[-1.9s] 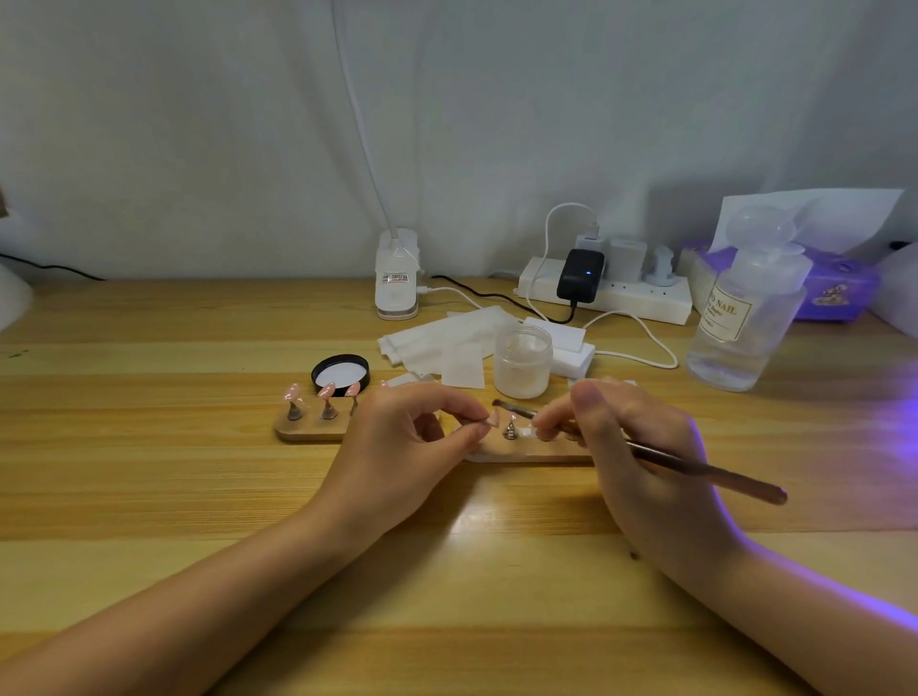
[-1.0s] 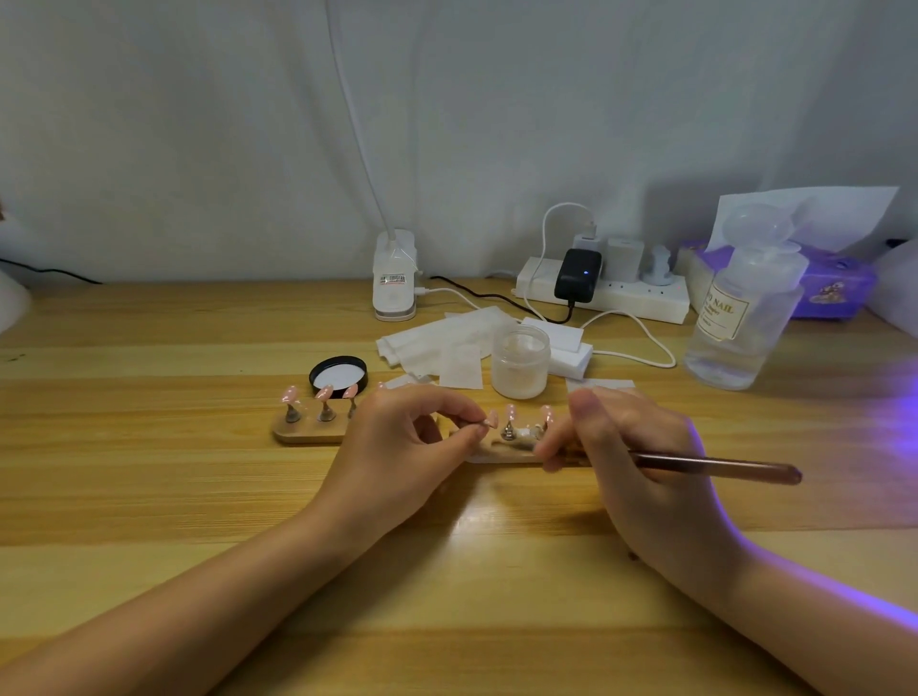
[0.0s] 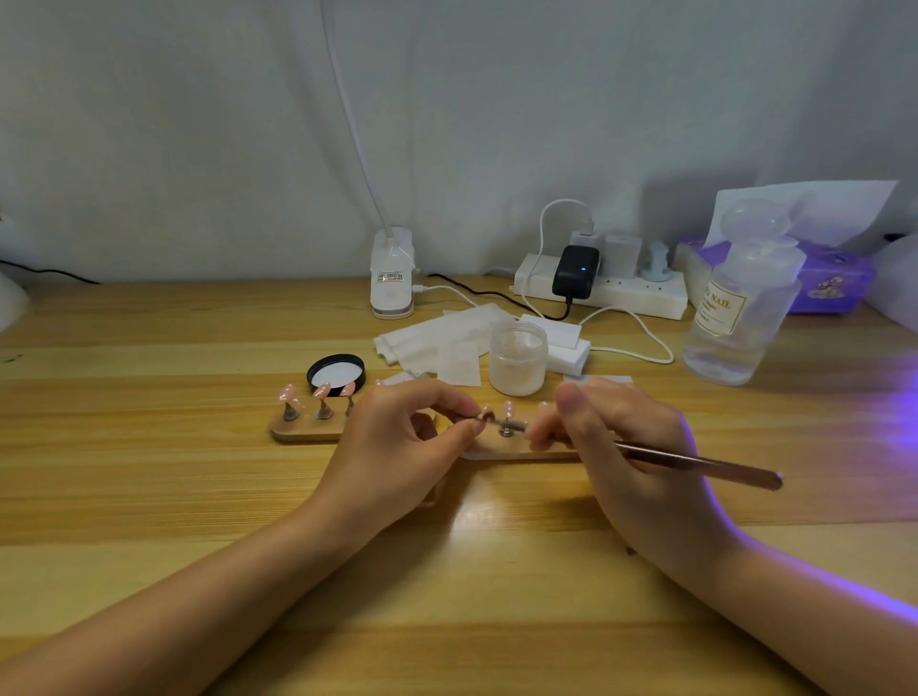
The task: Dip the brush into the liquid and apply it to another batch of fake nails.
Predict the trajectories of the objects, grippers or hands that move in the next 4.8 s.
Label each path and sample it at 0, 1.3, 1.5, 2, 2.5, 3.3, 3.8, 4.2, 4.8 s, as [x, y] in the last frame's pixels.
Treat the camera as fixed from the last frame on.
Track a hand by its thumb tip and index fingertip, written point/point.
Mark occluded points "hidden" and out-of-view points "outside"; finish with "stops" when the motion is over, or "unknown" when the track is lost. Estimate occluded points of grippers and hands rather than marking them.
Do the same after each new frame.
brown-handled nail brush: [633, 451] [638, 438] [656, 450] [639, 456] [632, 445] [651, 422] [639, 455] [628, 459] [655, 417]
right hand: [564, 387]/[525, 433] [577, 387]/[531, 410] [577, 383]/[537, 421] [570, 389]/[524, 426] [561, 388]/[528, 416] [586, 355]/[549, 398] [562, 387]/[523, 418] [554, 390]/[519, 423] [616, 341]/[551, 379]

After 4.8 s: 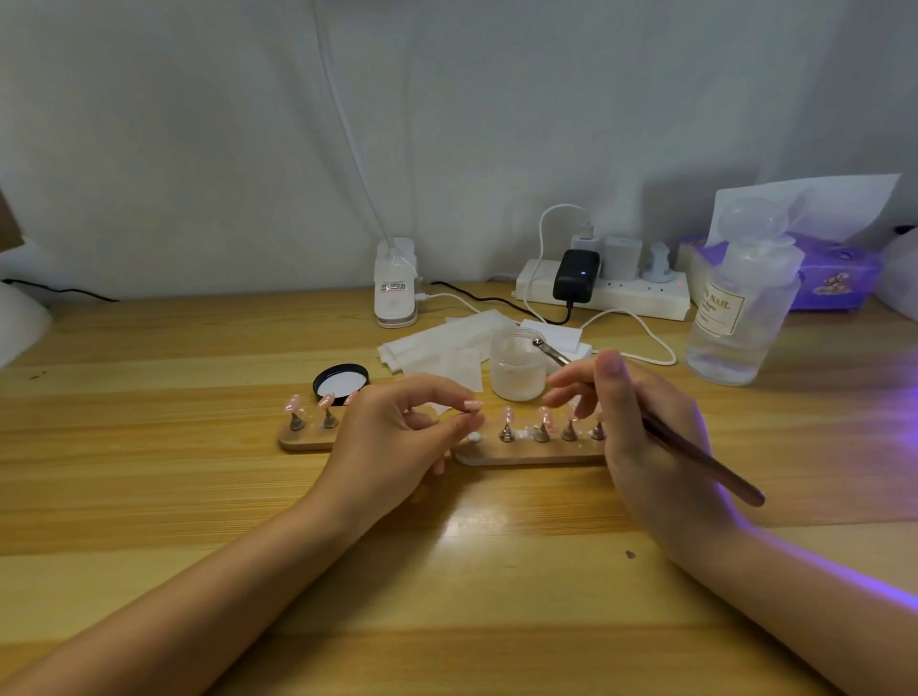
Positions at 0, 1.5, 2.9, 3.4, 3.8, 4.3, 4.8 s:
brown-handled nail brush: [648, 420] [560, 448] [540, 297] [615, 275] [657, 279] [666, 457] [645, 456]
pink fake nail on metal holder: [472, 408] [481, 425] stops
pink fake nail on metal holder: [506, 425] [507, 420] [475, 398] [476, 396] [475, 397] [485, 400] [487, 403]
left hand: [483, 415]/[485, 405] [489, 438]/[488, 368] [483, 414]/[494, 397] [483, 413]/[493, 395] [480, 411]/[491, 395] [484, 418]/[502, 400] [484, 417]/[505, 401]
right hand: [607, 346]/[546, 384] [494, 424]/[500, 390] [474, 302]/[519, 319] [562, 244]/[587, 280] [598, 243]/[616, 282] [590, 365]/[543, 400] [596, 369]/[527, 410]

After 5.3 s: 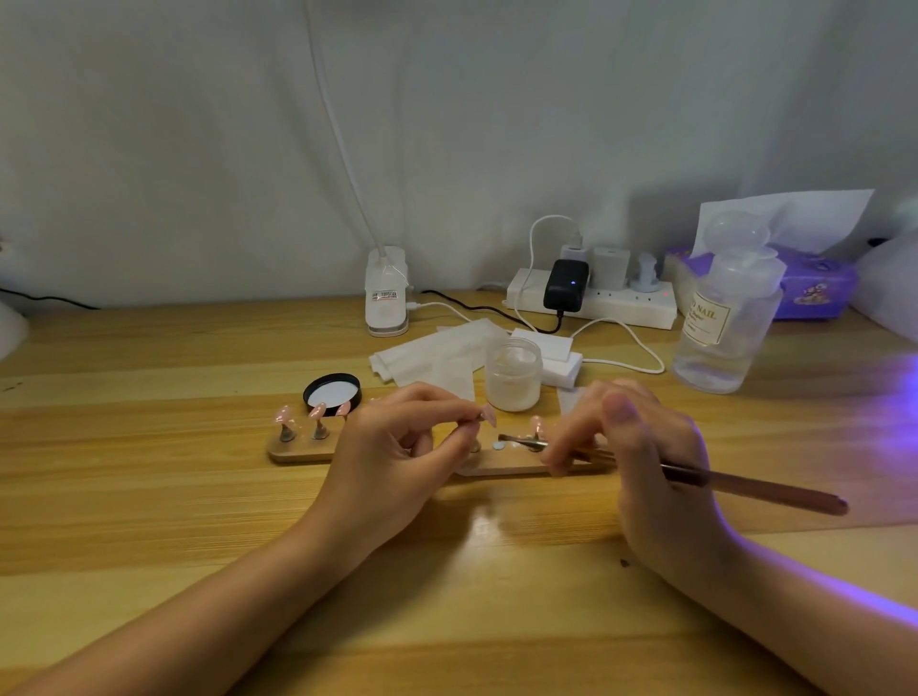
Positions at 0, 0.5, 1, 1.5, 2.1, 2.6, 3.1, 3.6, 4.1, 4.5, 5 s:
brown-handled nail brush: [673, 472] [635, 465] [670, 472] [625, 481] [633, 473] [656, 492] [620, 480] [641, 486] [638, 480] [655, 484] [623, 481]
right hand: [617, 378]/[541, 437] [595, 379]/[526, 429] [603, 384]/[546, 447] [578, 395]/[511, 427] [578, 388]/[524, 427] [584, 398]/[525, 459] [568, 397]/[511, 437] [567, 397]/[521, 437] [579, 397]/[519, 449] [587, 393]/[527, 457] [568, 394]/[515, 433]

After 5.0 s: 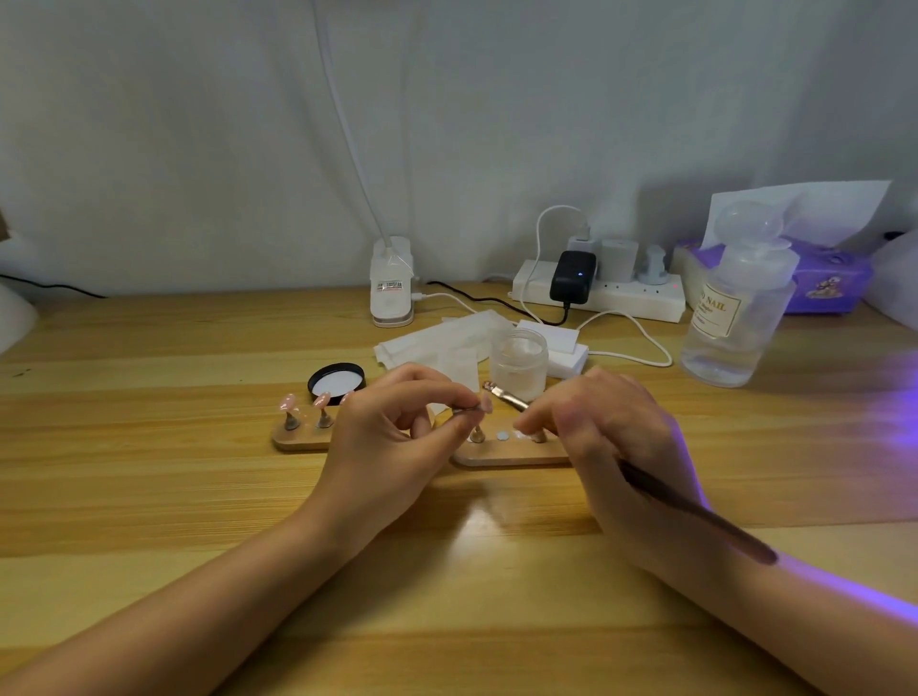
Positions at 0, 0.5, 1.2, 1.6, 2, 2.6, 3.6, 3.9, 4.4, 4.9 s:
brown-handled nail brush: [630, 472] [659, 486] [662, 469] [648, 460] [637, 461] [658, 461] [661, 464] [638, 462] [670, 468] [658, 459]
left hand: [489, 417]/[495, 401] [488, 417]/[494, 403] [489, 418]/[495, 404] [489, 419]/[493, 402] [484, 414]/[493, 394] [479, 406]/[495, 382] [482, 410]/[499, 390] [480, 407]/[497, 389] [478, 407]/[497, 389] [483, 406]/[494, 375]
right hand: [575, 383]/[520, 423] [588, 391]/[527, 450] [590, 384]/[541, 439] [579, 376]/[533, 423] [576, 378]/[521, 415] [584, 374]/[538, 426] [595, 375]/[539, 447] [586, 379]/[519, 428] [613, 375]/[540, 433] [608, 366]/[539, 414]

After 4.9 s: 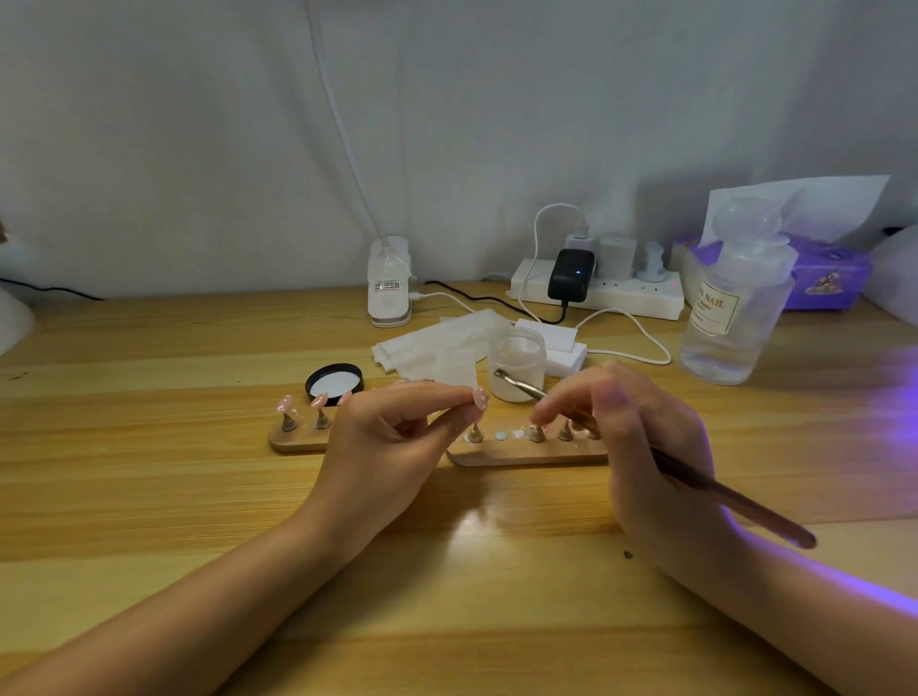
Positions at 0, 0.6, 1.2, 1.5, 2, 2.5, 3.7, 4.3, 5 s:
brown-handled nail brush: [656, 458] [635, 466] [631, 464] [654, 472] [620, 463] [636, 464] [634, 465] [642, 447] [639, 440]
left hand: [480, 405]/[491, 375] [477, 409]/[491, 377] [475, 405]/[490, 377] [472, 405]/[493, 385] [472, 402]/[493, 387] [475, 405]/[494, 380] [480, 414]/[488, 396] stops
right hand: [604, 365]/[536, 414] [576, 383]/[512, 426] [561, 385]/[515, 414] [576, 384]/[525, 434] [562, 378]/[507, 405] [577, 378]/[515, 429] [575, 377]/[514, 414] [584, 370]/[529, 406] [580, 373]/[527, 407]

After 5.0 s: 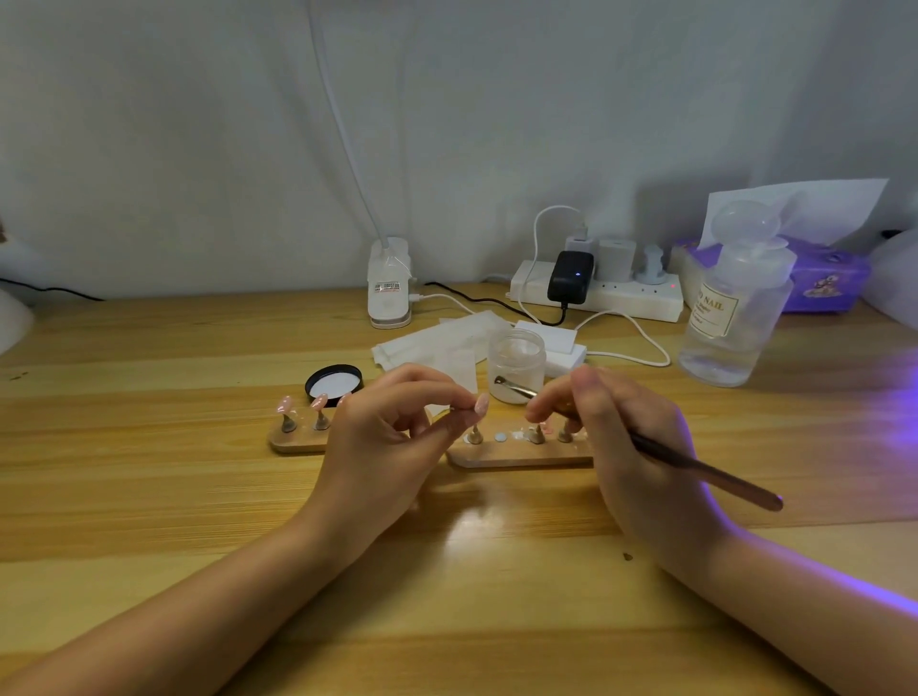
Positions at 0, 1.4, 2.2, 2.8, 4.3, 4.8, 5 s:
brown-handled nail brush: [638, 442] [634, 462] [633, 465] [666, 470] [664, 481] [622, 474] [656, 476]
left hand: [485, 415]/[491, 401] [483, 416]/[493, 397] [480, 419]/[492, 381] [475, 413]/[493, 390] [483, 415]/[501, 397] stops
right hand: [580, 375]/[526, 408] [564, 379]/[514, 423] [564, 382]/[517, 412] [596, 384]/[541, 440] [582, 393]/[534, 447] [568, 388]/[512, 418] [593, 385]/[530, 445]

